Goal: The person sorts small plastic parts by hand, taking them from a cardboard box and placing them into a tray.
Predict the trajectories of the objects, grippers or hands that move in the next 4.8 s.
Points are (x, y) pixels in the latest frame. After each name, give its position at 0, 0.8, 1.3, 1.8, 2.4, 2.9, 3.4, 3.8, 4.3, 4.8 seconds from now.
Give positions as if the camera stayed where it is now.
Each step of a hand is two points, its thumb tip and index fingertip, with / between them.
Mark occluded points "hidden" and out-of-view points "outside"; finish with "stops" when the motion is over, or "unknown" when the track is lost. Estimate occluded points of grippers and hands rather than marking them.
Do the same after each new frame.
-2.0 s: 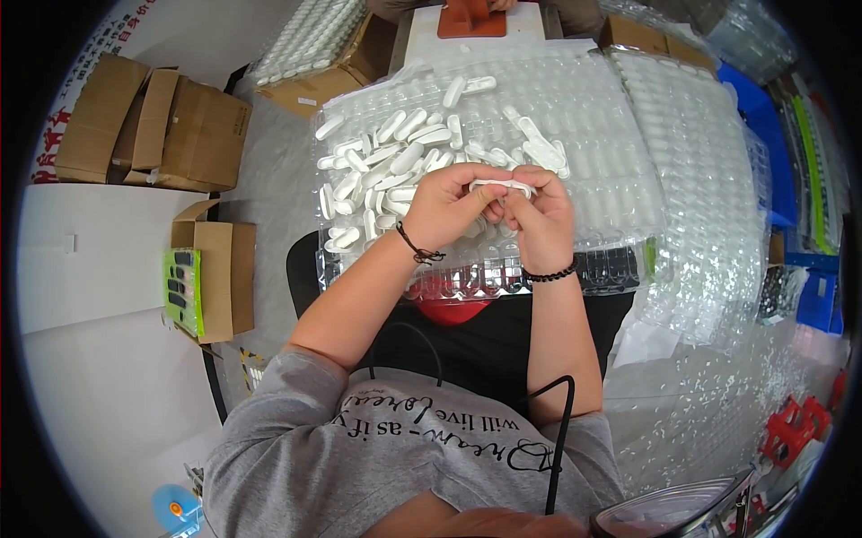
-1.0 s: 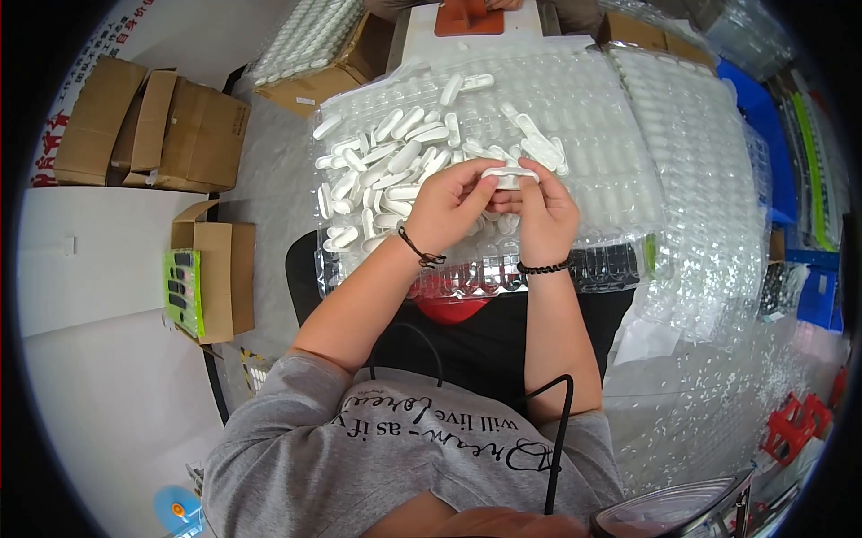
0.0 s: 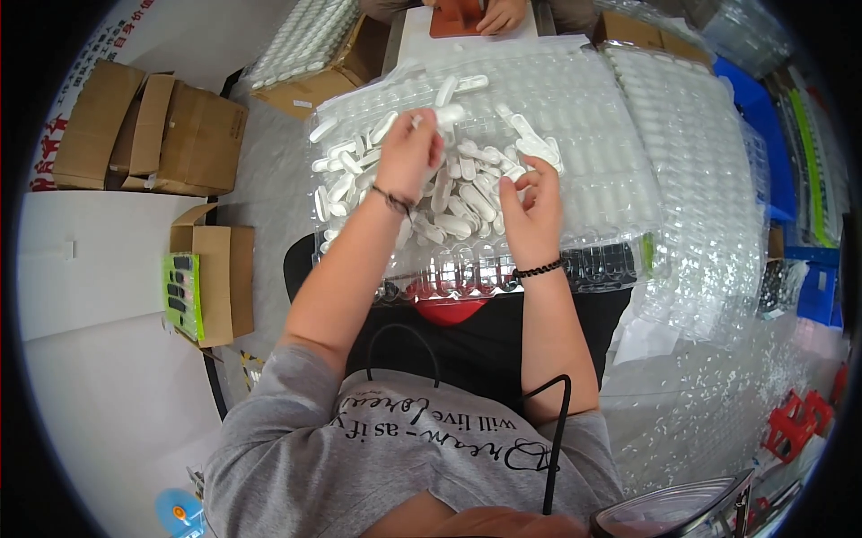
white oval plastic casing: (439, 116) (406, 99) stops
white oval plastic shell: hidden hidden hidden hidden (423, 169) (462, 199) (453, 194) (459, 194) (462, 191) (466, 194)
thin white plastic cover: hidden hidden hidden (506, 190) (509, 200) (495, 182) (467, 192) stops
left hand: (435, 117)/(440, 123) (466, 177)/(472, 164) (425, 152)/(422, 135) (435, 151)/(432, 143) (435, 170)/(439, 158) (465, 218)/(472, 197) (454, 202)/(457, 176) (460, 203)/(467, 180) (461, 202)/(467, 184) (462, 200)/(473, 187)
right hand: (505, 187)/(517, 169) (511, 197)/(521, 171) (476, 207)/(481, 184) (504, 191)/(501, 174) (510, 189)/(501, 181) (495, 183)/(490, 169) (482, 193)/(486, 185) (478, 189)/(488, 182) (482, 193)/(485, 183) (478, 196)/(490, 188)

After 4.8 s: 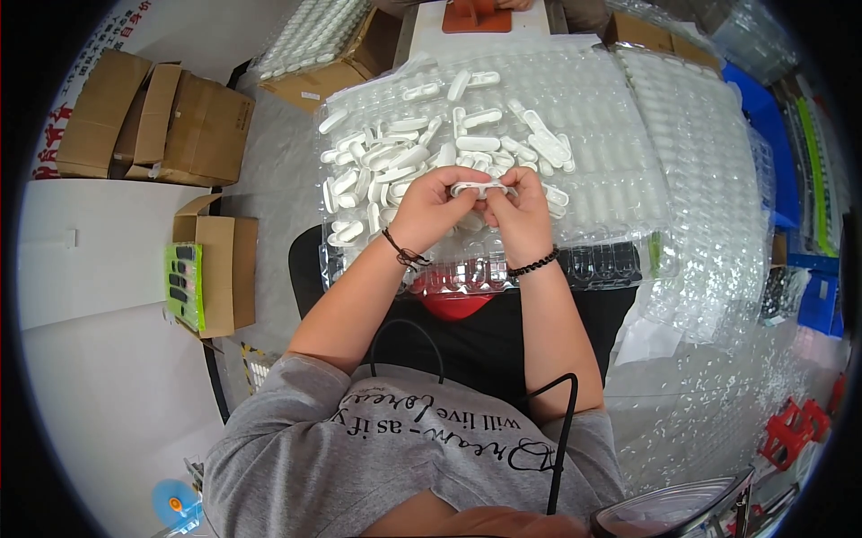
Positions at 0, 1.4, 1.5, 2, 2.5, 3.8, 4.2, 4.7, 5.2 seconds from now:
white oval plastic shell: (480, 188) (385, 102) stops
white oval plastic shell: hidden (450, 161) (451, 165) (451, 171) (466, 184) (460, 188) (426, 81) (428, 89) (428, 89)
thin white plastic cover: hidden (499, 181) (499, 180) (510, 167) (487, 190) (464, 188) hidden hidden hidden
white oval plastic shell: (334, 121) (334, 121) (334, 121) (334, 121) (334, 121) (334, 121) (334, 121) (331, 125) (358, 139)
thin white plastic cover: hidden hidden hidden hidden hidden hidden hidden (495, 195) (508, 179)
left hand: (474, 195)/(486, 182) (429, 136)/(428, 117) (447, 166)/(449, 148) (444, 191)/(453, 160) (465, 203)/(470, 169) (457, 191)/(468, 171) (416, 88)/(425, 86) (344, 129)/(334, 116) (360, 134)/(362, 130)
right hand: (490, 191)/(503, 184) (504, 202)/(502, 181) (503, 200)/(504, 181) (509, 184)/(515, 176) (496, 196)/(499, 177) (468, 202)/(465, 187) (500, 194)/(501, 172) (495, 205)/(496, 185) (507, 192)/(505, 167)

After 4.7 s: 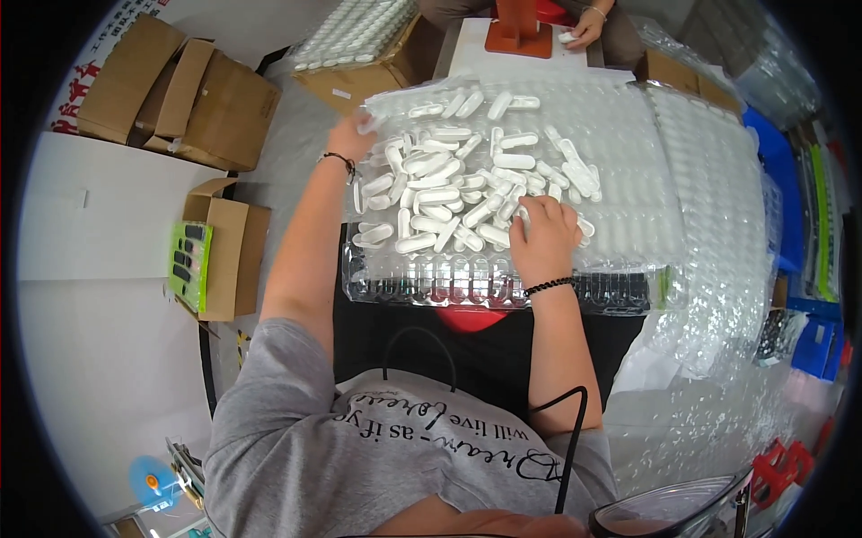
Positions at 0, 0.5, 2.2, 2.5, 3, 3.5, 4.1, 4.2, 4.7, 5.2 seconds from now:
white oval plastic shell: (368, 125) (397, 143) (500, 200) (505, 203) (508, 198) (496, 178) (484, 157) (437, 108) (416, 111) (396, 113)
thin white plastic cover: (523, 215) (538, 202) (519, 197) (508, 209) (518, 196) hidden hidden hidden hidden hidden
thin white plastic cover: hidden hidden hidden hidden hidden hidden hidden hidden (563, 217) (575, 200)
left hand: (377, 131)/(368, 117) (396, 139)/(397, 134) (489, 210)/(495, 193) (488, 202)/(498, 192) (501, 215)/(510, 179) (501, 216)/(510, 190) (472, 157)/(481, 145) (428, 114)/(432, 105) (446, 131)/(448, 117) (517, 172)/(524, 150)
right hand: (521, 225)/(524, 205) (535, 214)/(536, 190) (522, 209)/(526, 196) (523, 210)/(524, 201) (513, 211)/(520, 208) (512, 215)/(518, 210) (532, 213)/(536, 201) (552, 210)/(557, 197) (565, 231)/(566, 209) (577, 212)/(580, 194)

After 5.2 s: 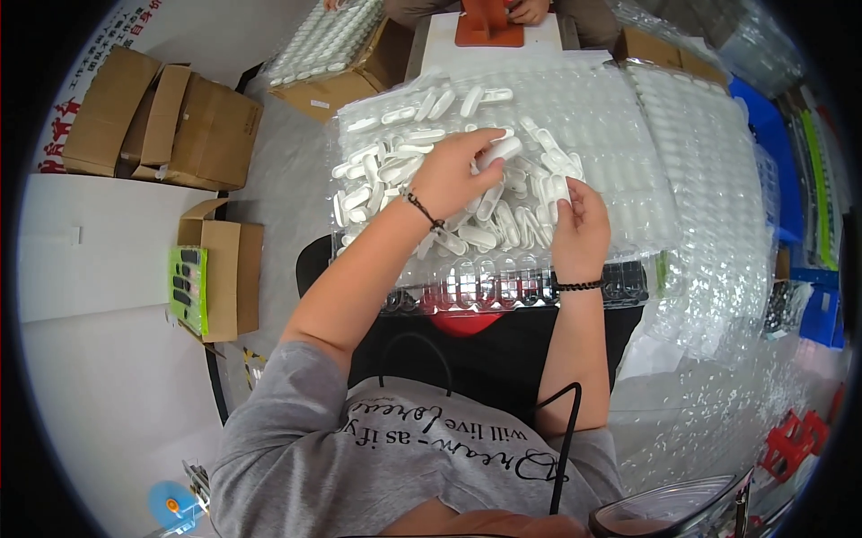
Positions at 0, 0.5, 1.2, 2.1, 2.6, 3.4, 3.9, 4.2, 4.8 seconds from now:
white oval plastic shell: (500, 152) (505, 184) (513, 188) (517, 206) (462, 109) (482, 99) stops
thin white plastic cover: (559, 192) (540, 199) (520, 208) (518, 205) hidden hidden hidden hidden hidden
white oval plastic shell: (495, 136) (495, 136) (495, 136) (495, 136) (495, 136) (499, 135) (510, 173) (523, 188) (521, 191)
thin white plastic cover: hidden hidden hidden hidden hidden (547, 209) (566, 196) (535, 196) (530, 192)
left hand: (495, 170)/(502, 146) (499, 184)/(507, 167) (506, 209)/(516, 175) (504, 211)/(518, 202) (458, 116)/(463, 108) (495, 148)/(496, 131) (507, 188)/(514, 167) (518, 208)/(524, 179) (511, 193)/(519, 183)
right hand: (563, 205)/(563, 186) (558, 204)/(557, 186) (530, 209)/(530, 202) (519, 211)/(528, 199) (539, 205)/(549, 189) (555, 213)/(558, 211) (558, 200)/(562, 200) (546, 200)/(539, 195) (541, 207)/(538, 197)

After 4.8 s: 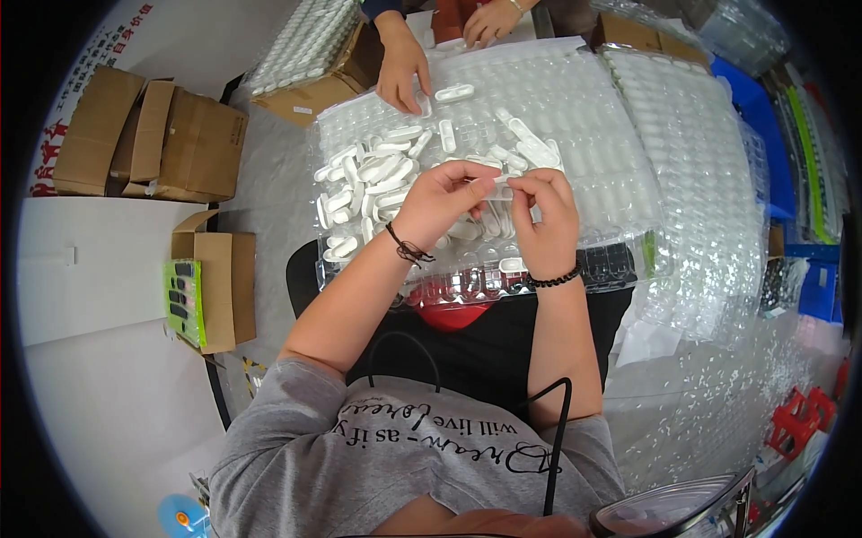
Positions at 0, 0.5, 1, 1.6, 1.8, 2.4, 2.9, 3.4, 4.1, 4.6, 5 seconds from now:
white oval plastic shell: (496, 180) (494, 188) (427, 86) (434, 98) stops
white oval plastic shell: hidden hidden hidden hidden hidden (410, 140) (470, 183) (474, 184) (480, 197) (480, 189) (397, 94)
thin white plastic cover: hidden hidden hidden hidden (504, 231) (514, 209) (489, 185) (487, 186) (485, 192) hidden hidden
thin white plastic cover: (515, 265) (515, 265) (515, 265) (515, 265) (515, 265) (515, 265) (515, 265) (515, 265) (515, 265) (515, 265) (511, 248)
left hand: (488, 184)/(496, 174) (495, 191)/(505, 179) (429, 89)/(429, 88) (455, 144)/(448, 134) (452, 144)/(443, 133) (409, 151)/(401, 136) (477, 200)/(487, 173) (471, 190)/(483, 155) (482, 199)/(493, 169) (478, 178)/(491, 171) (395, 96)/(395, 91)
right hand: (518, 196)/(514, 186) (506, 196)/(510, 180) (494, 240)/(503, 212) (494, 240)/(504, 238) (498, 232)/(508, 233) (504, 212)/(514, 205) (503, 204)/(501, 190) (491, 208)/(493, 200) (495, 200)/(504, 191) (506, 191)/(510, 187) (501, 260)/(507, 249)

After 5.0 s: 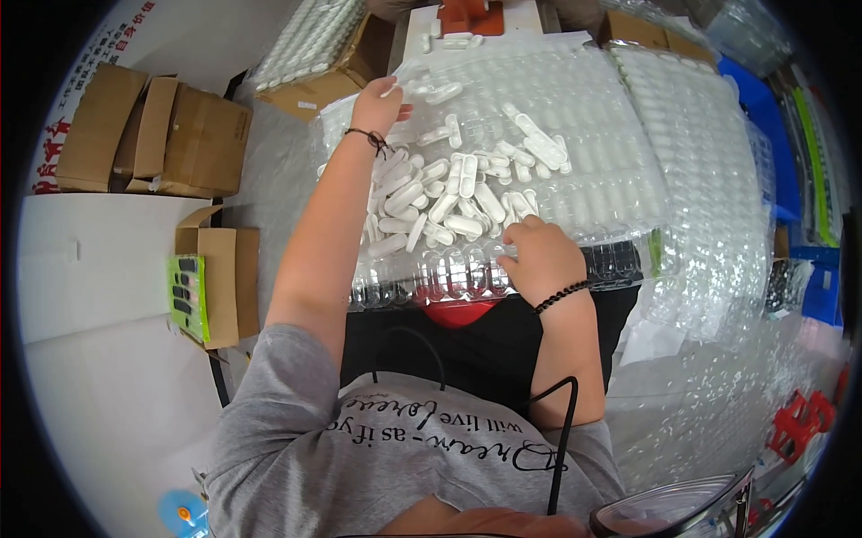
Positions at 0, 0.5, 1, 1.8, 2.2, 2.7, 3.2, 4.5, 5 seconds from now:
white oval plastic shell: hidden (410, 137) (453, 180) (472, 186) (479, 192) (468, 192) (452, 195) (383, 111) (383, 111)
thin white plastic cover: (516, 245) (513, 226) (512, 192) (491, 194) (487, 193) (471, 192) hidden hidden hidden
left hand: (401, 90)/(401, 86) (417, 143)/(412, 129) (453, 187)/(455, 169) (474, 202)/(475, 163) (474, 215)/(490, 188) (462, 201)/(472, 173) (451, 195)/(452, 171) (472, 201)/(481, 190) (465, 198)/(473, 185)
right hand: (507, 257)/(514, 246) (520, 265)/(515, 255) (500, 209)/(509, 198) (492, 209)/(500, 187) (488, 204)/(498, 186) (478, 212)/(481, 204) (471, 211)/(467, 205) (493, 210)/(494, 200) (480, 215)/(484, 210)

